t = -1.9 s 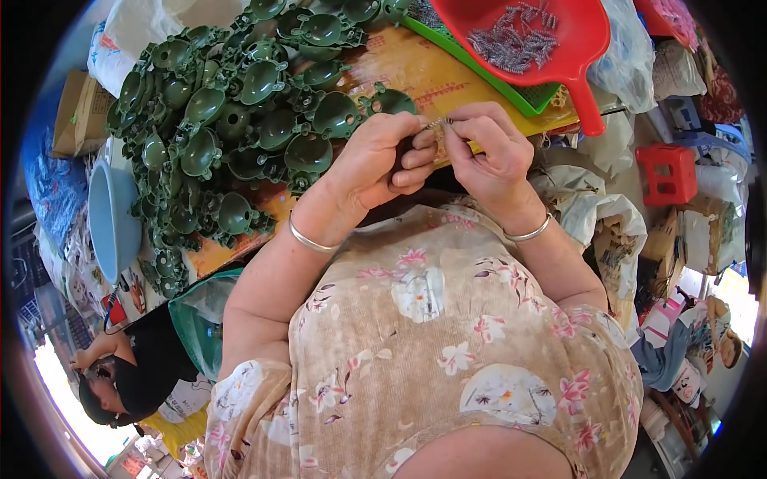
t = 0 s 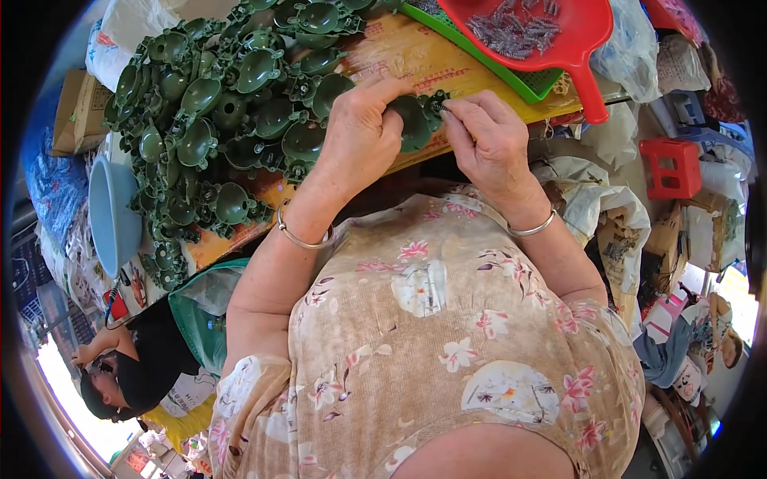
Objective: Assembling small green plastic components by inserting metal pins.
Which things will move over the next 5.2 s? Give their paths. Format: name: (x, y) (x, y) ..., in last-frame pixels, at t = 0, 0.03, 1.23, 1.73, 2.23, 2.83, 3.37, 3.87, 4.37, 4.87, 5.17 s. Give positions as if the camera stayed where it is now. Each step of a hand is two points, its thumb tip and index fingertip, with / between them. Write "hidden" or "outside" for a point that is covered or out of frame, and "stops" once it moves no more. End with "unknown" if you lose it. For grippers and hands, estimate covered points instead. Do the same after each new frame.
green plastic shell part: (416, 120) (416, 120) (423, 118) (428, 126) (427, 129) (419, 136) hidden hidden hidden hidden hidden
green plastic shell part: hidden hidden hidden hidden hidden hidden hidden hidden outside (357, 69) (359, 78)
small metal pin with spring: (443, 109) (442, 109) (459, 112) (450, 112) (446, 117) (435, 125) hidden hidden hidden hidden hidden
small metal pin with spring: hidden hidden hidden hidden hidden hidden hidden hidden (453, 84) (373, 93) (382, 105)
left hand: (389, 111)/(408, 92) (389, 111)/(408, 92) (392, 110)/(411, 93) (397, 116)/(417, 100) (401, 122)/(419, 105) (389, 121)/(408, 107) (119, 62)/(86, 61) outside outside (345, 32)/(361, 20) (343, 37)/(367, 33)
right hand: (450, 116)/(450, 107) (450, 117)/(449, 107) (467, 115)/(469, 108) (456, 118)/(459, 109) (455, 123)/(458, 116) (444, 126)/(448, 121) (464, 96)/(464, 92) (467, 104)/(466, 97) (459, 91)/(456, 84) (383, 104)/(381, 97) (395, 113)/(392, 103)

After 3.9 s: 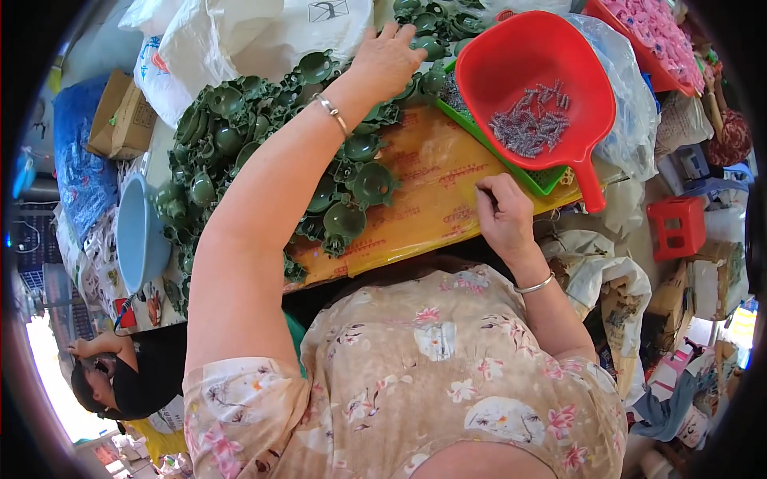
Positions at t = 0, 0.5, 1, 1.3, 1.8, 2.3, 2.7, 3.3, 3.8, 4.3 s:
green plastic shell part: hidden (371, 73) (395, 162) (395, 167) (409, 177) (406, 181) hidden hidden hidden hidden
green plastic shell part: hidden hidden hidden hidden hidden hidden hidden hidden (395, 56) (387, 156)
small metal pin with spring: hidden (473, 175) (407, 186) (413, 196) (410, 202) hidden hidden hidden hidden hidden
left hand: (397, 66)/(414, 57) (353, 70)/(346, 64) (388, 128)/(401, 115) (385, 129)/(405, 126) (408, 141)/(419, 137) (406, 144)/(416, 143) (175, 76)/(137, 73) (372, 64)/(390, 50) (409, 43)/(389, 34) (379, 88)/(385, 108)
right hand: (483, 193)/(483, 187) (478, 181)/(475, 176) (415, 195)/(413, 190) (423, 204)/(422, 195) (422, 211)/(418, 198) (424, 215)/(421, 203) (523, 95)/(519, 93) (515, 105)/(515, 105) (509, 100)/(507, 94) (509, 101)/(507, 98)

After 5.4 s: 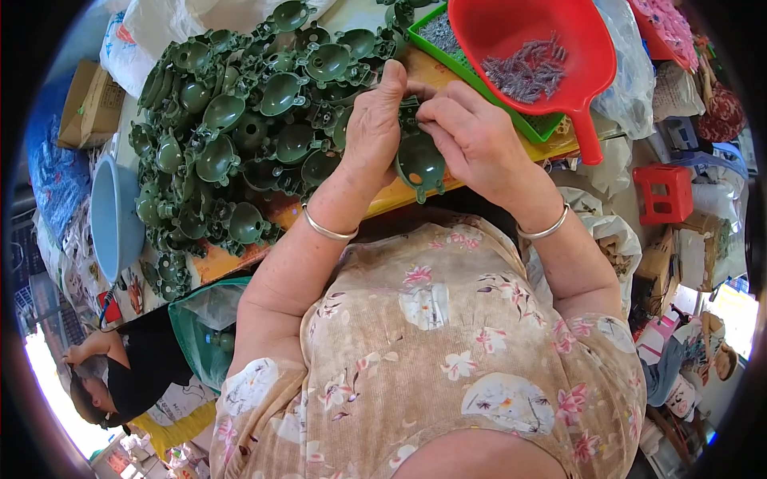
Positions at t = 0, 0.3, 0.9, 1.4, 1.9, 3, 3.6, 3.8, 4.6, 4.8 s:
green plastic shell part: (419, 156) (423, 168) (425, 168) (426, 172) (419, 174) hidden hidden hidden hidden hidden
small metal pin with spring: hidden hidden hidden hidden hidden hidden (500, 34) (481, 70) (435, 132) (439, 133)
left hand: (390, 55)/(435, 97) (411, 73)/(440, 107) (404, 65)/(442, 106) (409, 71)/(441, 109) (412, 78)/(427, 107) (409, 85)/(397, 77) (428, 90)/(422, 82) (464, 101)/(465, 87) (426, 119)/(420, 148) (423, 118)/(419, 148)
right hand: (431, 127)/(427, 116) (428, 135)/(420, 124) (439, 137)/(436, 126) (439, 139)/(436, 130) (435, 141)/(430, 129) (506, 47)/(501, 39) (504, 35)/(500, 28) (491, 66)/(477, 54) (448, 145)/(446, 136) (454, 144)/(449, 134)

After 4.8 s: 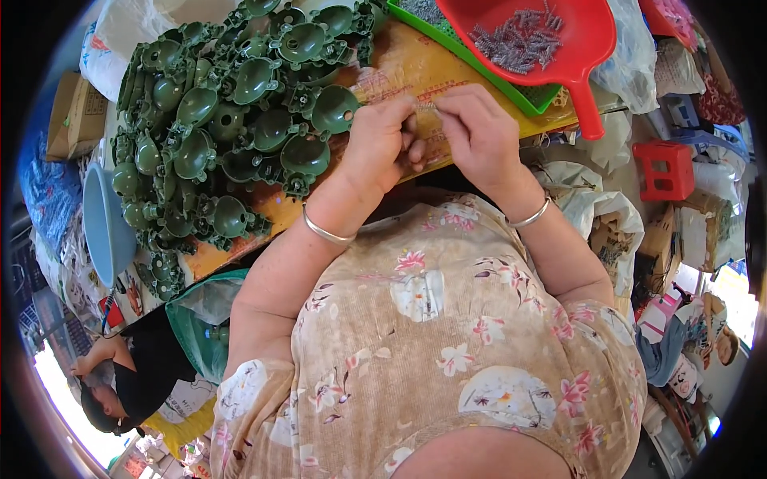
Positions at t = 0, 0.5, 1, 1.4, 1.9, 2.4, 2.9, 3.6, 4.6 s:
green plastic shell part: hidden hidden hidden (393, 37) (393, 37) (393, 37) (371, 50) (388, 50) (357, 83)
green plastic shell part: hidden hidden hidden hidden (437, 60) (402, 77) stops
small metal pin with spring: (427, 107) (434, 104) (431, 104) (452, 100) (462, 94) (459, 95) (431, 87) (449, 103) (389, 115)
left hand: (409, 92)/(406, 124) (400, 117)/(399, 136) (417, 106)/(424, 115) (404, 69)/(391, 66) (420, 85)/(419, 73) (387, 48)/(366, 24) (379, 40)/(375, 36) (366, 52)/(347, 46) (334, 54)/(348, 39)
right hand: (443, 118)/(437, 108) (439, 108)/(434, 107) (439, 111)/(437, 107) (460, 111)/(455, 100) (469, 105)/(466, 97) (466, 102)/(465, 97) (444, 92)/(436, 86) (463, 105)/(454, 106) (407, 113)/(404, 106)

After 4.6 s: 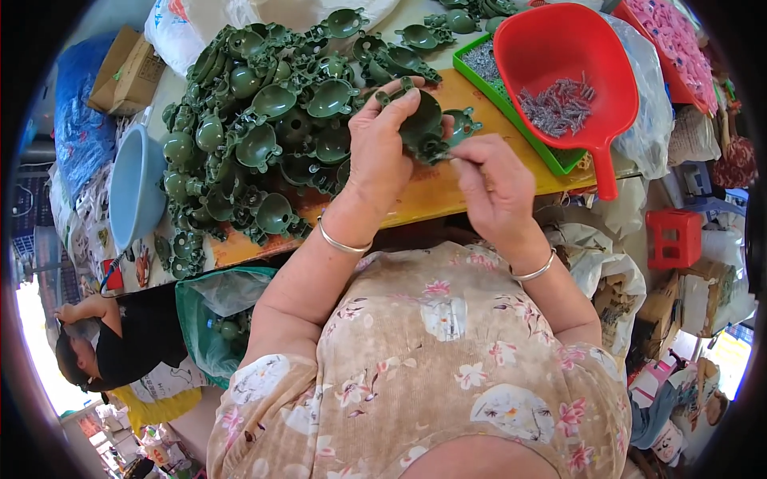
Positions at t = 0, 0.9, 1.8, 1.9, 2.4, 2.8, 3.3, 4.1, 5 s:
green plastic shell part: (421, 122) (424, 137) (428, 137) (406, 128) hidden hidden hidden hidden hidden
green plastic shell part: (459, 125) (459, 125) (459, 125) (459, 125) (459, 125) (459, 125) (459, 125) (437, 115) (454, 141)
left hand: (408, 93)/(420, 82) (411, 87)/(437, 108) (411, 88)/(437, 105) (387, 83)/(409, 97) (359, 40)/(362, 27) (341, 60)/(341, 53) (360, 46)/(355, 25) (433, 100)/(446, 89) (452, 105)/(464, 103)
right hand: (460, 157)/(460, 151) (444, 180)/(445, 171) (449, 176)/(450, 151) (472, 162)/(474, 145) (471, 139)/(474, 129) (486, 141)/(489, 134) (505, 143)/(509, 136) (483, 173)/(480, 163) (460, 178)/(461, 171)

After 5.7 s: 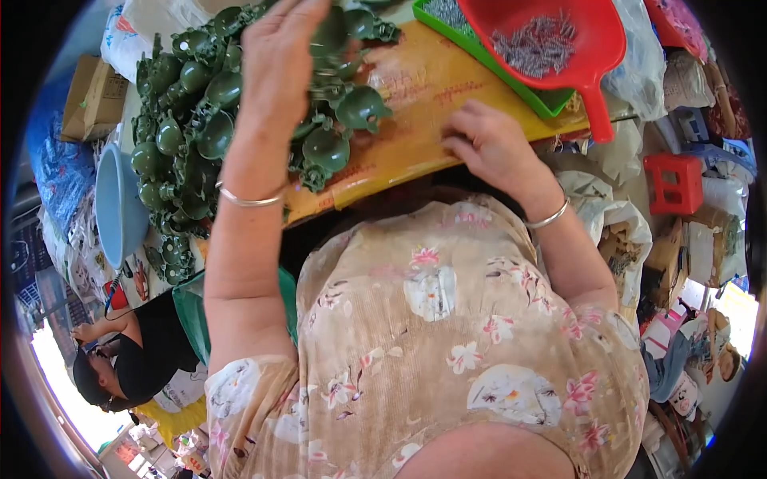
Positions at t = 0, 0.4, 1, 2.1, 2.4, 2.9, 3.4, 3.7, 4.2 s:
green plastic shell part: outside outside outside (431, 101) (437, 105) outside (227, 31) (223, 43) hidden
left hand: (309, 0)/(330, 4) outside outside (411, 103)/(428, 84) (416, 109)/(428, 93) (323, 6)/(326, 1) (213, 32)/(212, 18) (193, 36)/(180, 12) (344, 60)/(341, 26)
right hand: (452, 138)/(455, 132) (451, 132)/(450, 124) (462, 121)/(458, 111) (449, 96)/(457, 87) (448, 100)/(455, 96) (527, 30)/(524, 25) (562, 19)/(549, 11) (562, 16)/(545, 3) (550, 31)/(539, 20)

